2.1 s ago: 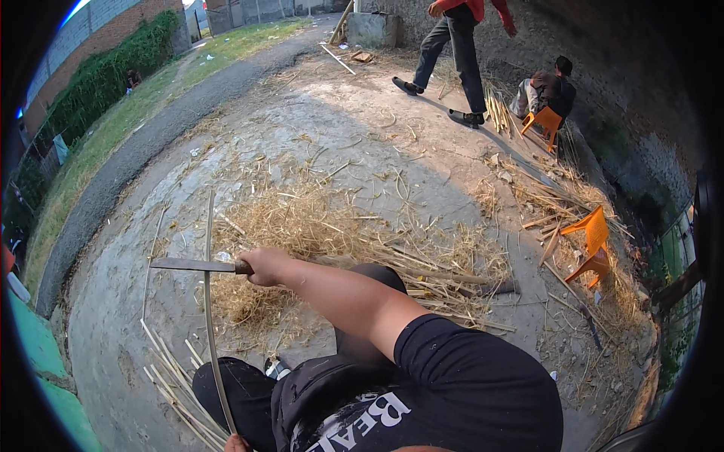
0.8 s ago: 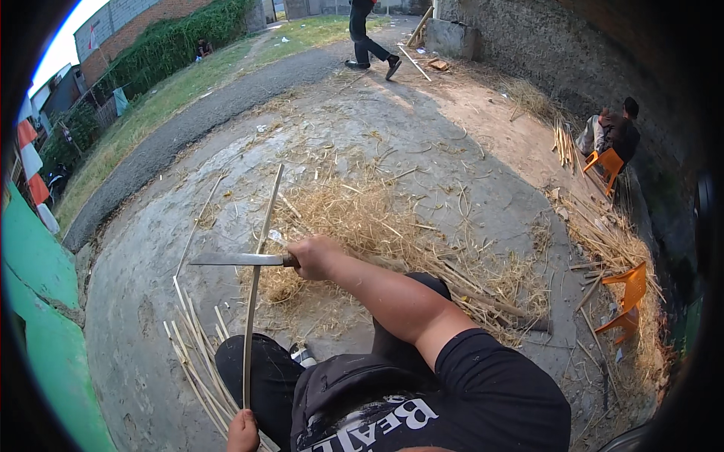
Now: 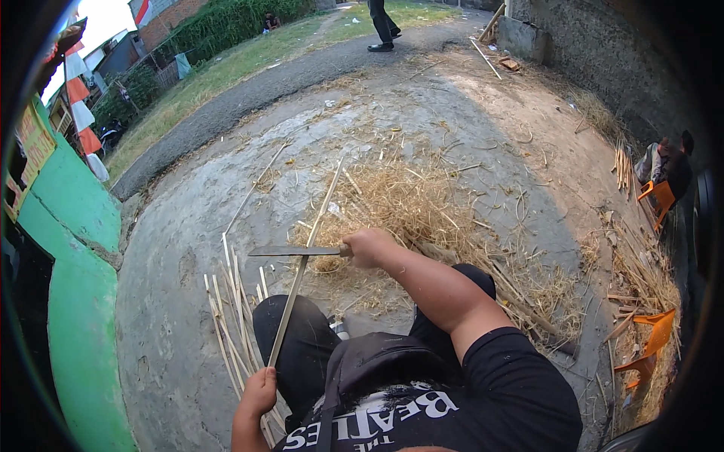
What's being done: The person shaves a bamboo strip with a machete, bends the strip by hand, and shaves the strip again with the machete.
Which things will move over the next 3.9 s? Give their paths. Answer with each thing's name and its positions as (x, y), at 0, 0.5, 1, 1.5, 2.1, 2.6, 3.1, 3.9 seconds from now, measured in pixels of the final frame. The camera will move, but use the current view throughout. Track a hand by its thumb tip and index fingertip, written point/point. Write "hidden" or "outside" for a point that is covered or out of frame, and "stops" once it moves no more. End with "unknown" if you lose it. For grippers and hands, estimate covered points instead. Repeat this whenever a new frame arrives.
machete with wooden handle: (302, 251) (307, 221) (295, 250) (290, 282) (300, 233) (296, 257) (299, 256) (295, 238)
long thin bamboo strip: (295, 287) (300, 280) (301, 284) (300, 286) (303, 281) (305, 299) stops
left hand: (273, 367)/(274, 379) (278, 371)/(279, 382) (279, 371)/(280, 384) (278, 372)/(277, 385) (276, 378)/(277, 392) (278, 386)/(275, 399) stops
right hand: (355, 259)/(351, 254) (355, 242)/(356, 237) (346, 253)/(347, 248) (342, 266)/(342, 259) (350, 240)/(352, 235) (353, 252)/(351, 247) (360, 245)/(356, 241) (357, 249)/(355, 243)

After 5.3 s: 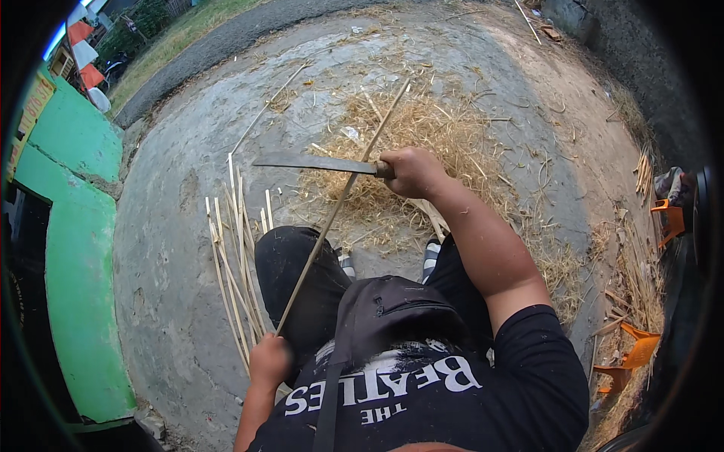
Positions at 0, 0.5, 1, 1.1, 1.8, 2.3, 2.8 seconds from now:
machete with wooden handle: (327, 164) (308, 194) (313, 187) (332, 152) (318, 141) (346, 118) (312, 184)
long thin bamboo strip: (325, 229) (311, 222) (308, 221) (311, 227) (301, 212) (306, 229) (307, 215)
right hand: (391, 176)/(391, 170) (375, 180)/(376, 176) (373, 178)/(373, 174) (384, 170)/(382, 164) (375, 167)/(378, 162) (388, 157)/(390, 156) (377, 176)/(379, 171)

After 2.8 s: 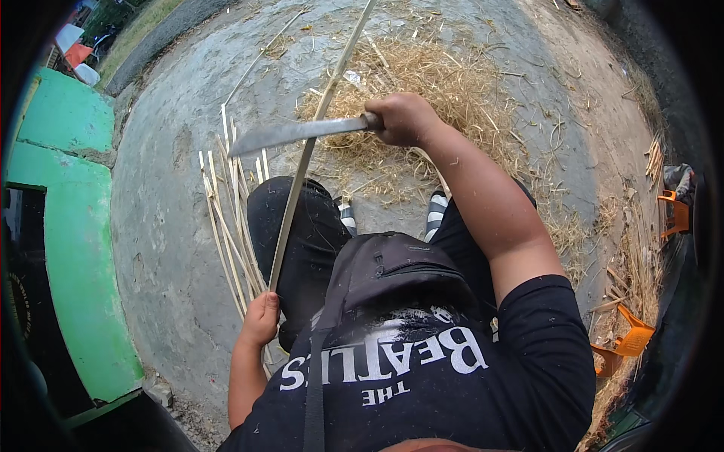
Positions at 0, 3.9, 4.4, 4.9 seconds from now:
machete with wooden handle: (308, 130) (350, 63) (334, 84) (317, 120)
long thin bamboo strip: (303, 164) (304, 201) (320, 196) (329, 202)
right hand: (380, 121)/(382, 116) (372, 154)/(365, 134) (375, 163)/(367, 139) (371, 167)/(366, 140)

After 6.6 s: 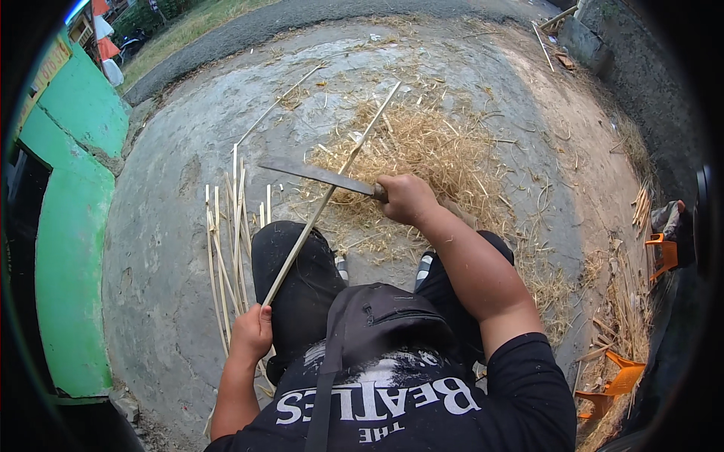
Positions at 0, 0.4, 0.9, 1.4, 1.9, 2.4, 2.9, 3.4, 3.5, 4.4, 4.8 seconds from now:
machete with wooden handle: (326, 176) (332, 171) (302, 224) (299, 236) (309, 220) (340, 153) (350, 143) (352, 138) (370, 129) (310, 208) (336, 170)
long thin bamboo strip: (307, 229) (311, 229) (305, 232) (305, 229) (310, 236) (299, 245) (295, 250) (288, 259) (292, 261) (304, 227) (303, 231)
left hand: (269, 306)/(262, 321) (267, 305)/(260, 320) (268, 311)/(260, 323) (267, 310)/(257, 319) (267, 323)/(259, 333) (264, 333)/(256, 340) (256, 343)/(250, 350) (249, 349)/(242, 357) (247, 348)/(239, 357) (271, 315)/(264, 322) (275, 305)/(267, 312)
right hand: (386, 200)/(385, 193) (386, 199)/(384, 192) (371, 210)/(373, 204) (361, 215)/(365, 211) (375, 207)/(373, 201) (395, 178)/(396, 175) (402, 170)/(405, 168) (398, 174)/(400, 172) (411, 165)/(413, 164) (375, 200)/(380, 196) (391, 197)/(388, 189)

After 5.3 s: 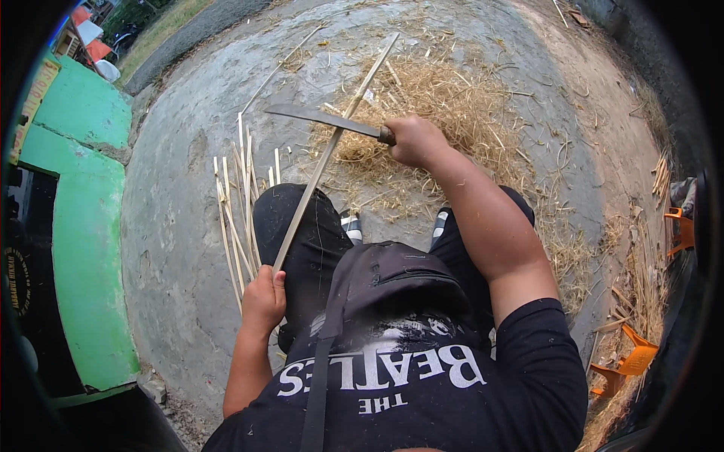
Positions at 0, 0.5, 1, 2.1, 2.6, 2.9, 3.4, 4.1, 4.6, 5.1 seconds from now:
machete with wooden handle: (334, 121) (302, 177) (309, 156) (362, 95) (366, 94) (331, 119) (334, 113) (344, 112) (342, 101) (352, 92)
long thin bamboo strip: (309, 192) (300, 196) (307, 194) (308, 194) (311, 195) (313, 189) (313, 186) (301, 205) (306, 206) (309, 208)
left hand: (280, 270)/(274, 278) (282, 270)/(274, 278) (282, 264)/(274, 274) (282, 263)/(272, 274) (281, 263)/(271, 273) (284, 266)/(276, 275) (282, 267)/(276, 277) (264, 297)/(260, 306) (268, 304)/(265, 310) (271, 301)/(265, 309)
right hand: (395, 144)/(392, 137) (374, 172)/(369, 166) (378, 160)/(373, 153) (408, 134)/(406, 128) (410, 133)/(410, 127) (392, 147)/(387, 140) (392, 136)/(393, 131) (402, 136)/(401, 132) (401, 134)/(398, 127) (408, 125)/(407, 120)

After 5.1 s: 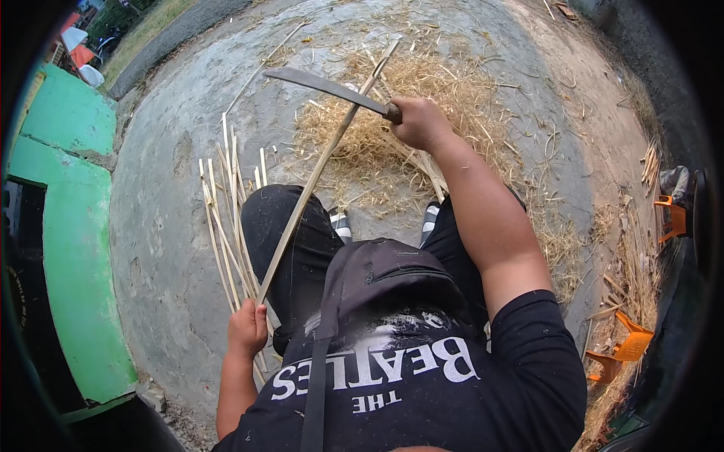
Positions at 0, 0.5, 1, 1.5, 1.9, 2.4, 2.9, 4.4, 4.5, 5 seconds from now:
machete with wooden handle: (337, 89) (352, 82) (368, 87) (447, 55) (296, 141) (323, 77) (350, 63) (287, 159) (311, 106) (297, 165)
long thin bamboo strip: (297, 208) (297, 213) (287, 214) (272, 212) (282, 185) (319, 180) (317, 179) (304, 171) (295, 163) (294, 189)
left hand: (264, 304)/(258, 313) (261, 311)/(257, 319) (238, 319)/(233, 329) (235, 326)/(232, 336) (252, 288)/(250, 299) (276, 272)/(269, 282) (277, 267)/(267, 271) (278, 243)/(278, 257) (273, 247)/(273, 261) (270, 270)/(268, 283)
right hand: (394, 121)/(393, 115) (405, 113)/(404, 109) (418, 120)/(418, 116) (445, 99)/(451, 101) (372, 144)/(367, 135) (360, 140)/(357, 128) (363, 139)/(362, 128) (360, 144)/(364, 142) (372, 130)/(376, 128) (368, 169)/(360, 163)

